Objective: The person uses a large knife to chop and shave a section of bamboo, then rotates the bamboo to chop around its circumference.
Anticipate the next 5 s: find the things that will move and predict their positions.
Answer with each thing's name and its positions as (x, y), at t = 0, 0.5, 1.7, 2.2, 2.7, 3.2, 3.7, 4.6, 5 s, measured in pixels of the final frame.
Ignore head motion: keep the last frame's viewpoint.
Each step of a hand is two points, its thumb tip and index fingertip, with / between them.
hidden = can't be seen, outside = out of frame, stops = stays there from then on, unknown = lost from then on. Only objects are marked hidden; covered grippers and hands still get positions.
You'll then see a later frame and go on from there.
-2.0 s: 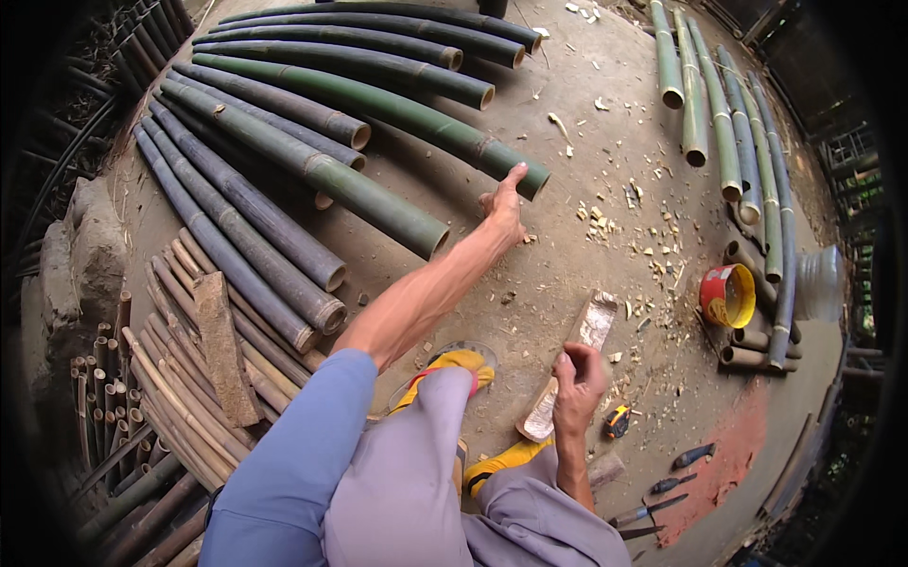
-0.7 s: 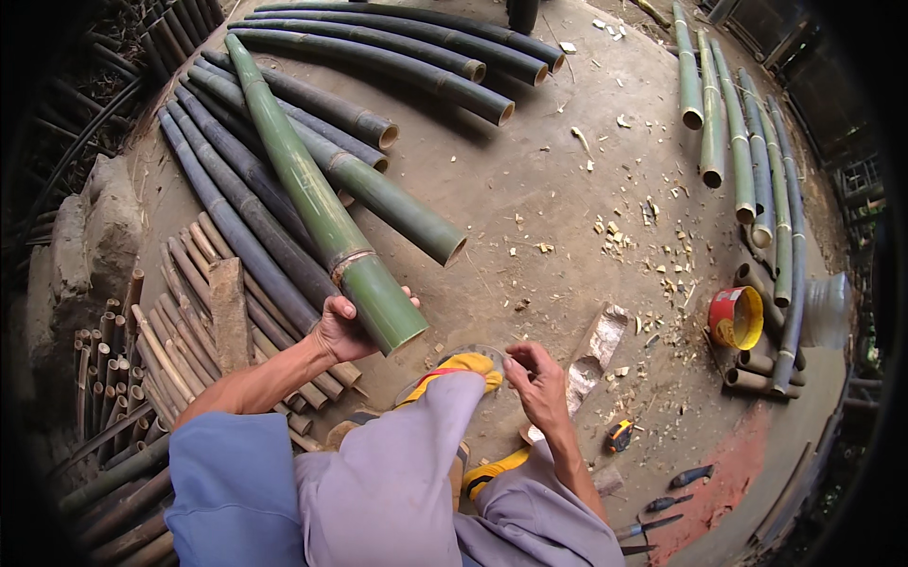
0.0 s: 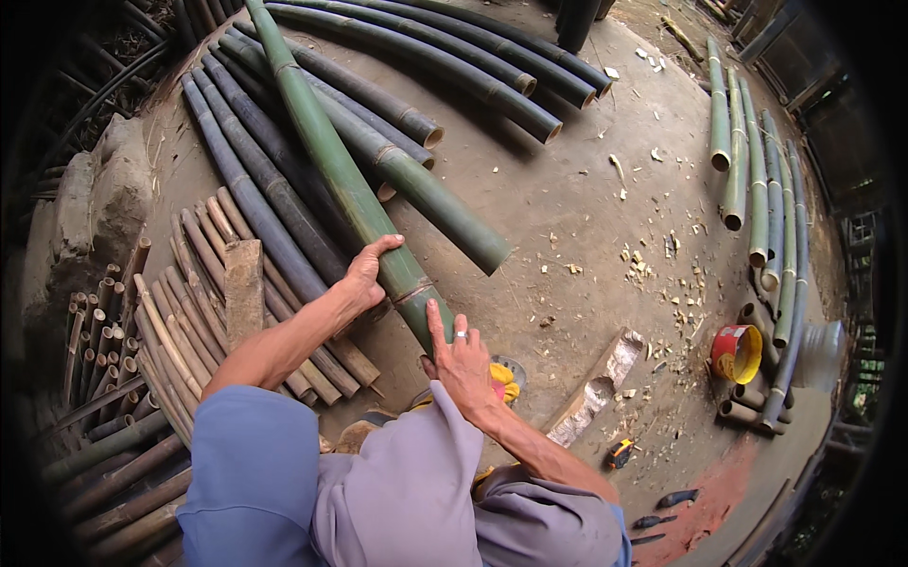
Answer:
green bamboo pole: (345, 177) (356, 181) (455, 271) (486, 304) (491, 293) (440, 263) (402, 224) (392, 220) (413, 230)
large knife: (643, 540) (643, 540) (643, 540) (643, 540) (627, 545) (665, 532) (652, 411) (588, 390) (594, 399)
notched wooden block: (597, 387) (597, 387) (571, 374) (554, 390) stops
left hand: (401, 235)/(403, 240) (433, 248)/(437, 250) (519, 367)/(555, 349) (519, 380)/(557, 358) (526, 383)/(568, 348) (506, 373)/(541, 348) (514, 353)/(537, 334) (514, 359)/(533, 345) (490, 350)/(521, 321)
right hand: (429, 362)/(437, 301) (480, 345)/(499, 301) (505, 423)/(559, 410) (633, 491)/(649, 492) (595, 543)/(613, 550) (620, 532)/(634, 540) (617, 463)/(635, 455) (576, 432)/(597, 418) (579, 438)/(601, 427)

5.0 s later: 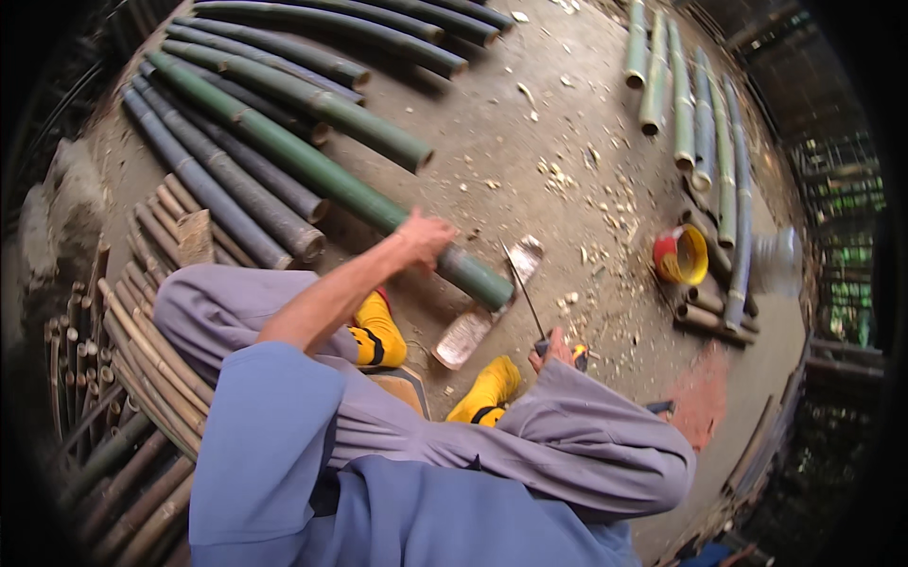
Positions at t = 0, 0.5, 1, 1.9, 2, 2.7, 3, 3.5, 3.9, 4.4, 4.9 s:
green bamboo pole: (329, 176) (339, 196) (342, 200) (347, 196) (348, 195) (345, 197) (350, 192) (346, 196) (349, 192) stops
large knife: (528, 302) (505, 289) (522, 253) (508, 278) (508, 269) (509, 259) (508, 265) (512, 272) (507, 286) (507, 267) (512, 291)
left hand: (418, 273)/(443, 242) (399, 264)/(415, 241) (411, 265)/(424, 245) (414, 264)/(435, 244) (413, 265)/(434, 245) (414, 264)/(436, 243) (419, 256)/(436, 241) (409, 270)/(433, 247) (416, 269)/(440, 246) (422, 259)/(442, 242) (427, 256)/(443, 241)
right hand: (528, 350)/(547, 336) (518, 342)/(533, 323) (527, 328)/(547, 310) (524, 331)/(539, 316) (523, 330)/(539, 315) (521, 329)/(538, 315) (521, 333)/(535, 319) (521, 333)/(536, 323) (520, 336)/(535, 318) (521, 326)/(537, 315) (524, 335)/(538, 323)

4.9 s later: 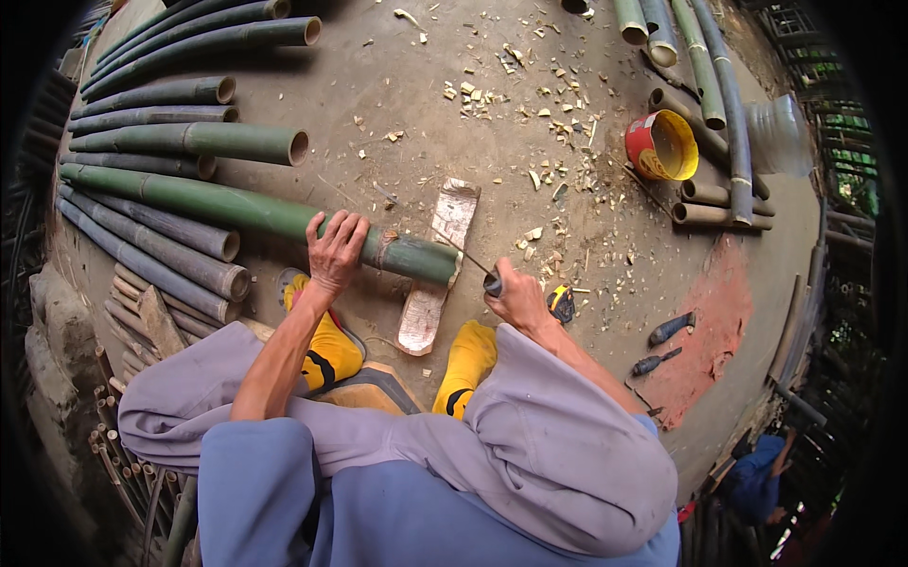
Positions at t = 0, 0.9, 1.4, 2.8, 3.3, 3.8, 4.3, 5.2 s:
large knife: (460, 251) (433, 229) (446, 241) (457, 233) (435, 217) (458, 236) (441, 220) (447, 246)
left hand: (356, 241)/(364, 222) (349, 256)/(362, 220) (352, 244)/(361, 221) (350, 249)/(363, 217) (347, 259)/(362, 226) (349, 258)/(364, 223) (352, 247)/(361, 223) (352, 258)/(365, 224)

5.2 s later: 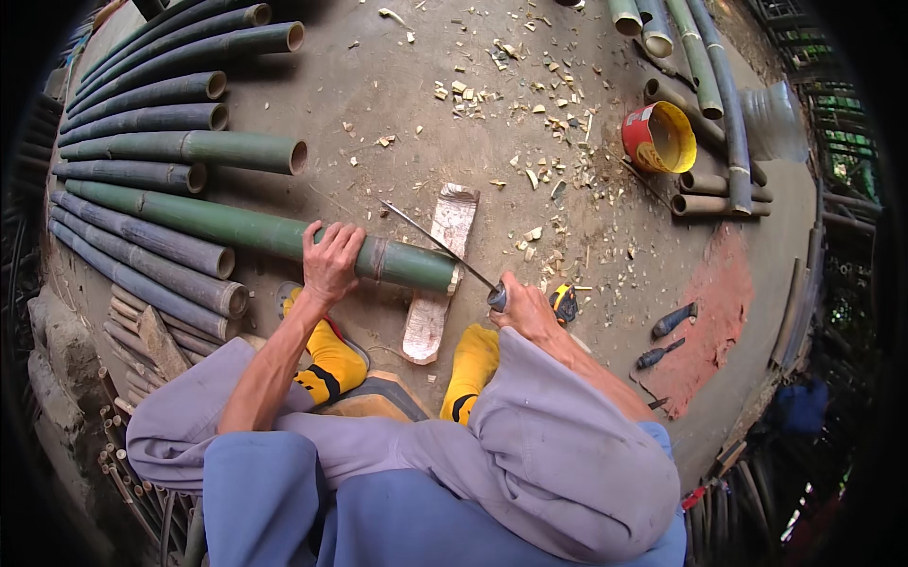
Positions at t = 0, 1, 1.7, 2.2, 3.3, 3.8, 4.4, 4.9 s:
green bamboo pole: (253, 230) (250, 231) (239, 232) (290, 234) hidden (493, 66) (343, 248) (352, 263)
large knife: (447, 251) (459, 240) (425, 248) stops
left hand: (351, 267)/(362, 232) (353, 262)/(359, 238) (307, 222)/(316, 217) (204, 235)/(241, 196) unknown
right hand: (493, 311)/(505, 294) (499, 300)/(516, 282) (482, 280)/(475, 204) (673, 348)/(684, 309) unknown

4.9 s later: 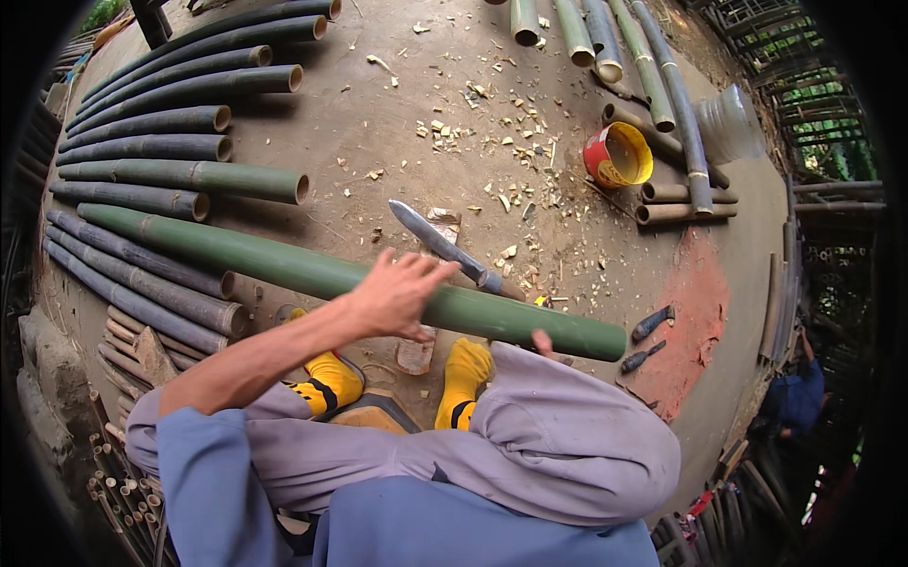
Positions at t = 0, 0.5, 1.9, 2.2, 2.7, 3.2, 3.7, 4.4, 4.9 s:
green bamboo pole: (348, 281) (264, 261) (262, 244) (262, 246) (260, 249) stops
large knife: (451, 251) (446, 251) (454, 267) (440, 266) (438, 263) (447, 260) (443, 259) (437, 265) (436, 231)
left hand: (425, 339)/(452, 262) (326, 286)/(338, 257) (327, 278)/(338, 246) (322, 278)/(335, 245) (323, 287)/(335, 251) (324, 277)/(333, 247) (335, 286)/(349, 252) stops
right hand: (545, 338)/(525, 327) (500, 308)/(507, 275) (491, 313)/(496, 294) (478, 314)/(486, 295) (480, 323)/(484, 298) (472, 314)/(485, 298) (477, 308)/(486, 290) (478, 313)/(486, 296) (466, 309)/(479, 292)

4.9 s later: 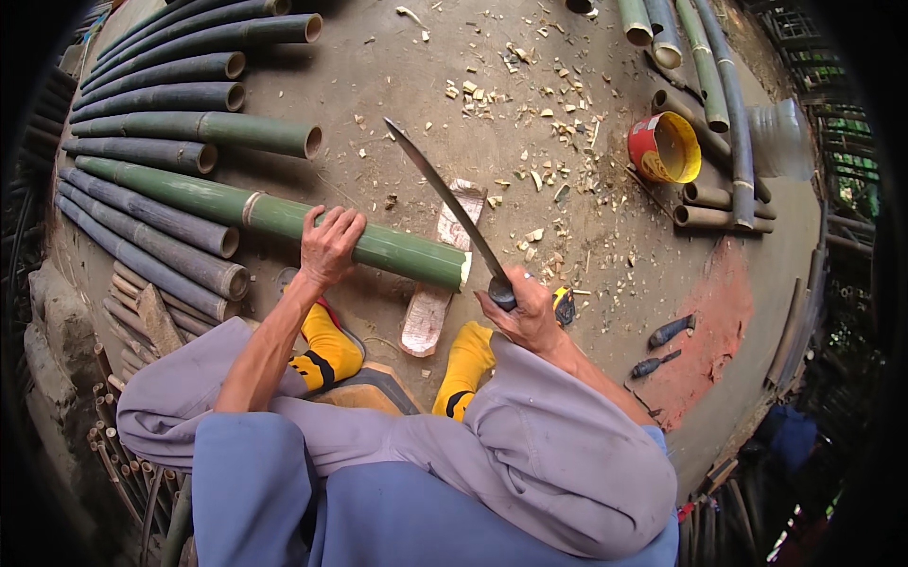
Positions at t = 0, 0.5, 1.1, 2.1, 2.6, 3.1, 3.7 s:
large knife: (457, 210) (457, 237) (467, 212) (454, 214) (458, 241) (460, 233) (470, 239)
left hand: (351, 249)/(362, 219) (352, 245)/(366, 214) (359, 257)/(376, 226) (363, 241)/(376, 219) stops
right hand: (481, 296)/(498, 278) (494, 293)/(507, 277) (486, 299)/(502, 279) (486, 301)/(506, 279) (500, 288)/(512, 269) (496, 304)/(505, 283) (504, 293)/(515, 276)

